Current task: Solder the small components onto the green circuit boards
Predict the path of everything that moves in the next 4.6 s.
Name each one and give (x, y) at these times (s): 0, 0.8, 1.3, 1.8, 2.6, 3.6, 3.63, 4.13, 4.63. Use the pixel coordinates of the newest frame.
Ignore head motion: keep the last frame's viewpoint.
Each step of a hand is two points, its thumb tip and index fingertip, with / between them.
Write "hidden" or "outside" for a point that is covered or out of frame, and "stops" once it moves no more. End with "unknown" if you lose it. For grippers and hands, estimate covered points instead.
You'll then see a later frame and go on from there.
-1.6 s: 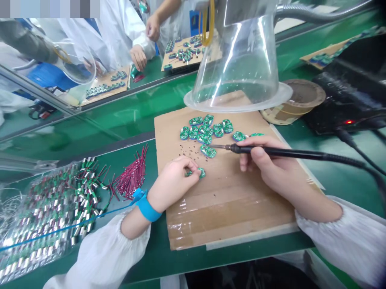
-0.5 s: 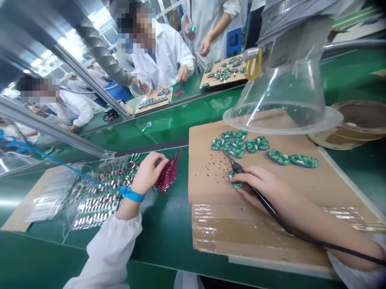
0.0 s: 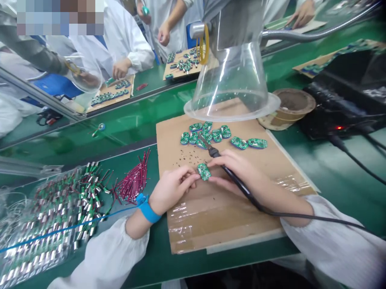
black soldering iron: (230, 173) (240, 171) (259, 163) (254, 168) stops
right hand: (211, 178)/(207, 167) (225, 170)/(216, 161) (250, 160)/(250, 161) (244, 168)/(244, 167) (241, 168)/(241, 169) (242, 169)/(242, 169) (242, 169)/(242, 169) (245, 166)/(244, 167) (241, 166)/(242, 168)

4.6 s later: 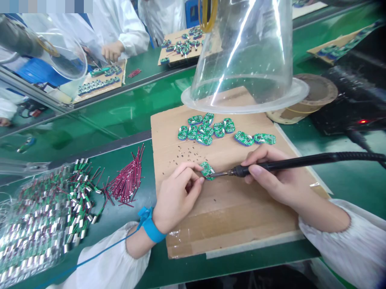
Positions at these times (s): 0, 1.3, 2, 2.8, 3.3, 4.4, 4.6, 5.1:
black soldering iron: (261, 168) (212, 174) (211, 172) (212, 175) (239, 165) (275, 160) (267, 164) (261, 165)
small green circuit board: (207, 170) (198, 175) (197, 175) (197, 177) (198, 176) (203, 173) stops
short red wire: (200, 177) hidden (190, 162) (190, 163) (192, 163) hidden hidden hidden
silver component with green wire: hidden hidden hidden (74, 175) (156, 173) (185, 173) (191, 177) (191, 176)
left hand: (200, 180)/(198, 187) (160, 160)/(158, 151) (79, 174)/(83, 173) (78, 170)/(76, 172) (154, 163)/(153, 153) (199, 173)/(199, 176) stops
right hand: (247, 166)/(248, 168) (208, 178)/(193, 172) (209, 177)/(196, 170) (208, 177)/(195, 172) (225, 169)/(217, 161) (261, 155)/(258, 160) (256, 160)/(255, 167) (247, 163)/(249, 167)

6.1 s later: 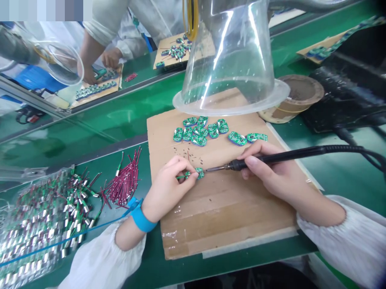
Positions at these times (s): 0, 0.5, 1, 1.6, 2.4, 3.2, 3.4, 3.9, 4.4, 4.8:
black soldering iron: (258, 161) (253, 163) (260, 159) (266, 157) (257, 164) (271, 153) (277, 138) (234, 142) (213, 181) (213, 182)
small green circuit board: (198, 173) (198, 173) (199, 173) (199, 173) (199, 174) (199, 174) (200, 177) (53, 137) stops
small green circuit board: (213, 131) (213, 131) (213, 131) (213, 131) (213, 131) (213, 131) (213, 131) (215, 130) (197, 171) (193, 174)
silver component with green wire: (185, 176) (186, 175) (186, 174) (184, 175) (187, 176) (187, 176) (191, 180) (50, 144) stops
left hand: (195, 174)/(195, 177) (196, 173)/(194, 177) (196, 173)/(193, 177) (197, 174)/(197, 177) (196, 177)/(197, 179) (196, 176)/(196, 178) (199, 189)/(203, 186) (82, 148)/(81, 145) (131, 173)/(131, 171) (130, 176)/(131, 177)
right hand: (245, 157)/(244, 163) (241, 159)/(242, 165) (248, 154)/(248, 160) (252, 151)/(251, 157) (242, 160)/(243, 167) (263, 144)/(258, 151) (271, 135)/(262, 131) (224, 142)/(213, 135) (212, 184)/(198, 183) (202, 183)/(193, 181)

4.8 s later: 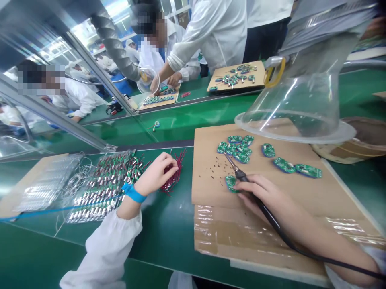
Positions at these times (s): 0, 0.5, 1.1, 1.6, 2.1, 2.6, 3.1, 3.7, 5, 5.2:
black soldering iron: (255, 196) (279, 187) (286, 188) (281, 191) (281, 192) (281, 190) (290, 185) (302, 182) (281, 189) (281, 189)
left hand: (179, 168)/(178, 169) (222, 183)/(223, 186) (222, 188)/(220, 191) (221, 187)/(219, 190) stops
right hand: (242, 194)/(233, 188) (260, 184)/(254, 174) (273, 185)/(271, 184) (267, 188)/(266, 186) (266, 189)/(265, 187) (265, 188)/(264, 185) (280, 181)/(277, 179) (292, 178)/(285, 178) (268, 185)/(263, 184) (269, 185)/(264, 184)

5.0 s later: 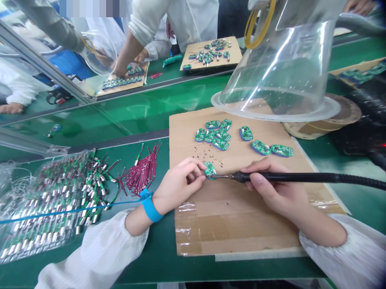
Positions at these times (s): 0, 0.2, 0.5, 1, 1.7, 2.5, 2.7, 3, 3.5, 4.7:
black soldering iron: (262, 177) (262, 177) (263, 176) (268, 173) (262, 172) (269, 169) (277, 159) (229, 165) (221, 183) (246, 180)
small green circuit board: (210, 170) (210, 170) (209, 170) (210, 170) (210, 171) (210, 171) (210, 171) (208, 169) (207, 179) (219, 177)
silver component with green wire: (136, 161) (136, 161) (136, 161) (136, 161) (136, 161) (136, 161) (136, 161) (136, 161) (139, 144) (208, 179)
left hand: (203, 178)/(201, 182) (203, 178)/(200, 182) (202, 177)/(199, 182) (203, 179)/(200, 182) (203, 178)/(200, 182) (203, 177)/(199, 181) (202, 178)/(199, 182) (203, 177)/(201, 177) (145, 139)/(141, 143) (219, 179)/(217, 181)
right hand: (249, 174)/(244, 173) (250, 174)/(245, 173) (249, 174)/(244, 173) (257, 171)/(252, 170) (248, 171)/(243, 171) (258, 166)/(252, 169) (273, 155)/(261, 152) (222, 165)/(213, 158) (219, 185)/(205, 182) (225, 179)/(224, 180)

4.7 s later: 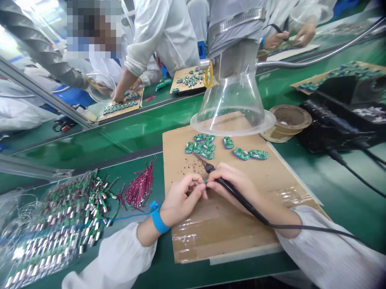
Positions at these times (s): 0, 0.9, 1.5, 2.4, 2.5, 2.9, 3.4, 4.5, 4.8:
black soldering iron: (226, 184) (254, 174) (254, 176) (260, 173) (260, 173) (258, 174) (253, 177) stops
right hand: (209, 185)/(209, 186) (242, 176)/(243, 176) (240, 178)/(241, 177) (246, 172)/(247, 174) (247, 171)/(247, 174) (244, 173)/(246, 175) (240, 177)/(241, 178) stops

